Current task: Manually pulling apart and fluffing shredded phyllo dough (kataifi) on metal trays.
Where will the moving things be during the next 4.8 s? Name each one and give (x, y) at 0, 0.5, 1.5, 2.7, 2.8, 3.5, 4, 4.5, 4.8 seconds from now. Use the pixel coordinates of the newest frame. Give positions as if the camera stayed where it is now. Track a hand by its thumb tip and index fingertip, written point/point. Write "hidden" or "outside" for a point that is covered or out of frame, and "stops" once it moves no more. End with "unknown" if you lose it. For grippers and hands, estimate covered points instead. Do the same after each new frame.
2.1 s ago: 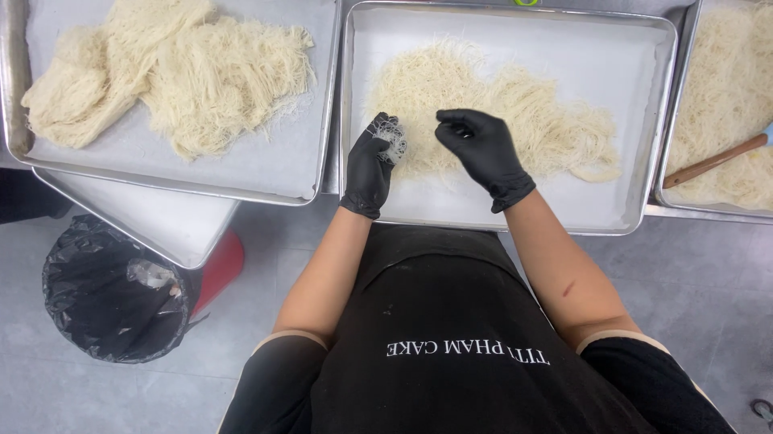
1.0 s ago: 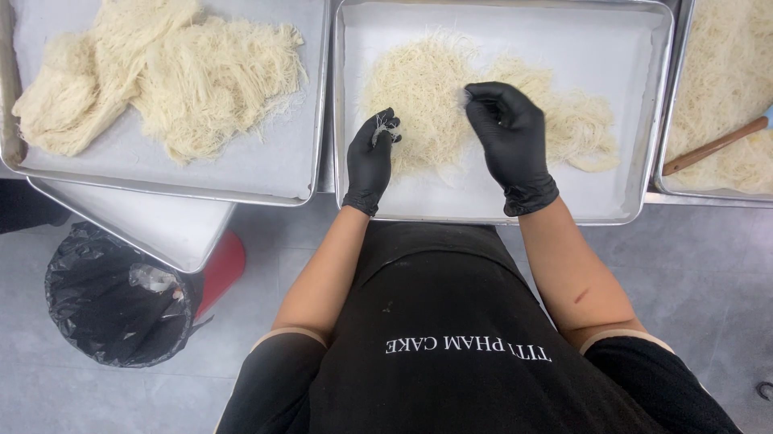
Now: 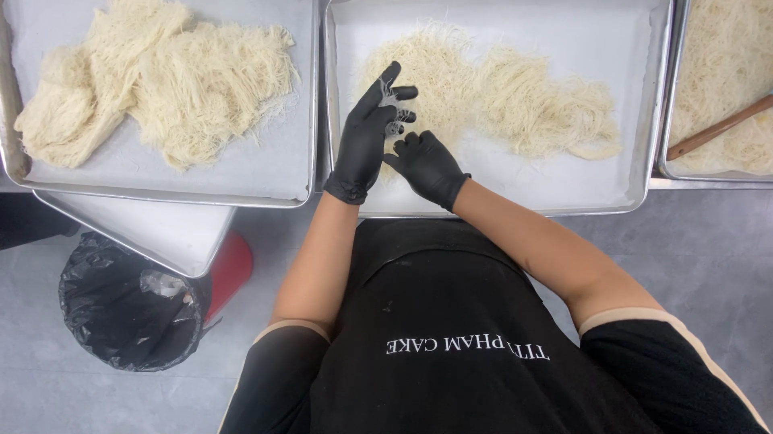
small tuft of kataifi strands: (391, 115) (388, 144) (424, 131) (418, 133) (419, 130) (420, 132) (417, 132) (422, 136) (428, 136)
left hand: (392, 111)/(397, 67) (372, 141)/(381, 105) (404, 126)/(407, 125) (406, 134)/(413, 125) (418, 140)/(421, 134) (414, 133)/(420, 134) (399, 131)/(404, 135) (414, 138)/(422, 134) (419, 148)/(423, 141)
right hand: (406, 164)/(387, 157) (414, 157)/(401, 150) (451, 135)/(451, 129) (430, 135)/(431, 131) (426, 140)/(427, 134) (435, 135)/(433, 126) (450, 123)/(451, 120) (423, 135)/(422, 123) (422, 135)/(424, 132)

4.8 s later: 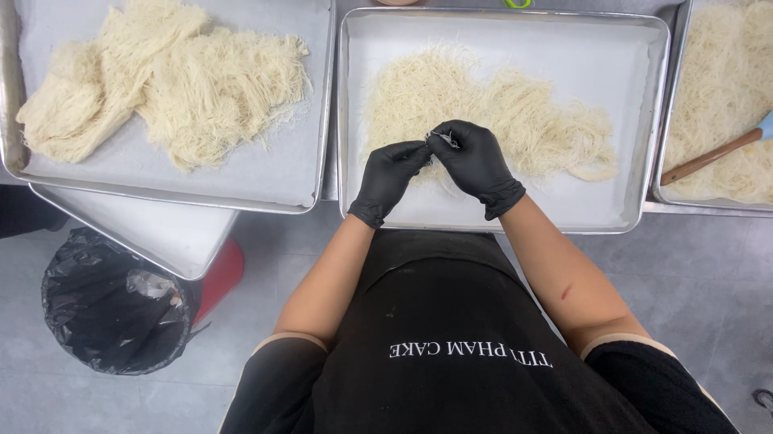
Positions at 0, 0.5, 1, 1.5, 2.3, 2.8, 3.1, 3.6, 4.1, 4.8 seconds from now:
small tuft of kataifi strands: (435, 142) (431, 134) (435, 135) (466, 117) hidden hidden hidden hidden hidden hidden
handful of kataifi dough: (512, 102) (512, 102) (512, 102) (512, 102) (512, 102) (512, 102) (512, 102) (512, 102) (512, 102) (542, 95)
left hand: (425, 153)/(429, 146) (396, 131)/(402, 128) (427, 149)/(426, 135) (405, 145)/(398, 131) (451, 191)/(457, 191) (434, 179)/(433, 179) (427, 168)/(432, 170) (451, 175)/(454, 182) (421, 153)/(418, 156) (436, 134)/(428, 89)
right hand: (430, 141)/(432, 138) (440, 132)/(440, 129) (441, 138)/(437, 123) (463, 123)/(466, 113) (465, 193)/(463, 189) (469, 179)/(472, 174) (447, 182)/(448, 177) (455, 184)/(457, 183) (500, 119)/(498, 113) (554, 95)/(551, 80)

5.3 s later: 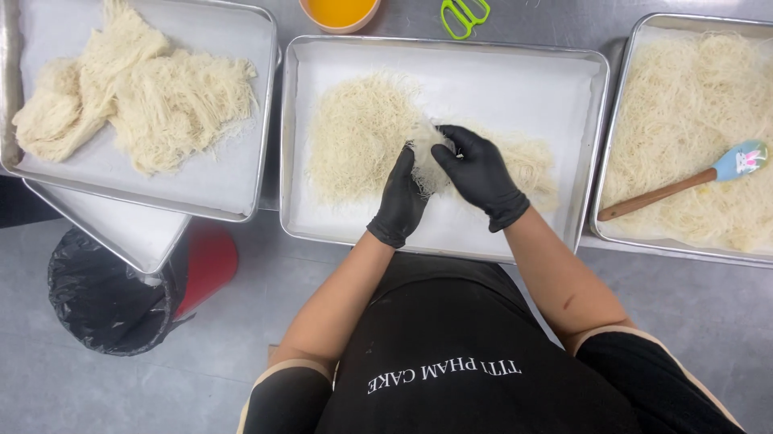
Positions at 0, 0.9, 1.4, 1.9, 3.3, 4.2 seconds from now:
handful of kataifi dough: (428, 157) (399, 172) (387, 178) (372, 178) (371, 176) (381, 179)
left hand: (408, 153)/(424, 136) (390, 168)/(398, 162) (372, 176)/(382, 167) (360, 177)/(366, 176) (369, 175)/(372, 170) (376, 179)/(376, 167)
right hand: (437, 153)/(440, 130) (444, 159)/(444, 150) (408, 157)/(406, 132) (397, 163)/(395, 152) (403, 152)/(403, 148) (403, 169)/(401, 153)

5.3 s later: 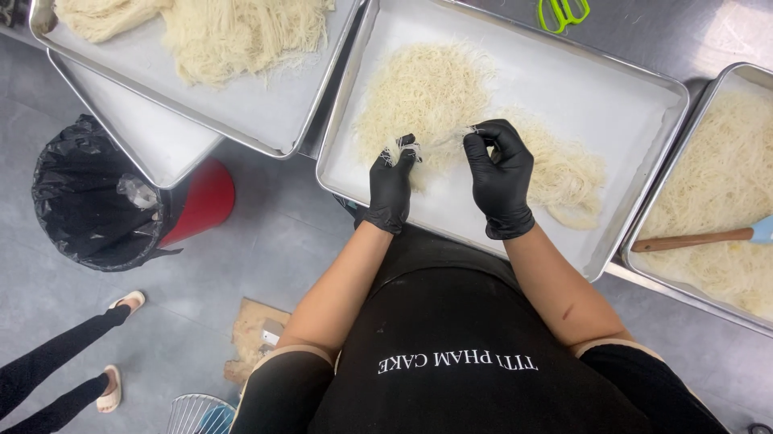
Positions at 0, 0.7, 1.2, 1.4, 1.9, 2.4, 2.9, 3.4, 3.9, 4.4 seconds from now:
handful of kataifi dough: (415, 157) (435, 152) (428, 160) (425, 162) (426, 165) (419, 153) (416, 160) (404, 153) stops
left hand: (412, 151)/(412, 139) (432, 151)/(437, 148) (418, 151)/(428, 151) (422, 147)/(432, 144) (431, 150)/(435, 152) (405, 137)/(412, 140) (410, 163)/(416, 147) (403, 169)/(403, 116) (401, 154)/(405, 141) (408, 152)/(408, 141)
right hand: (468, 138)/(470, 135) (483, 127)/(473, 128) (445, 153)/(442, 141) (443, 157)/(444, 132) (445, 154)/(445, 133) (469, 135)/(469, 129) (427, 151)/(431, 142) (419, 161)/(424, 154) (450, 141)/(451, 132) (450, 148)/(450, 150)

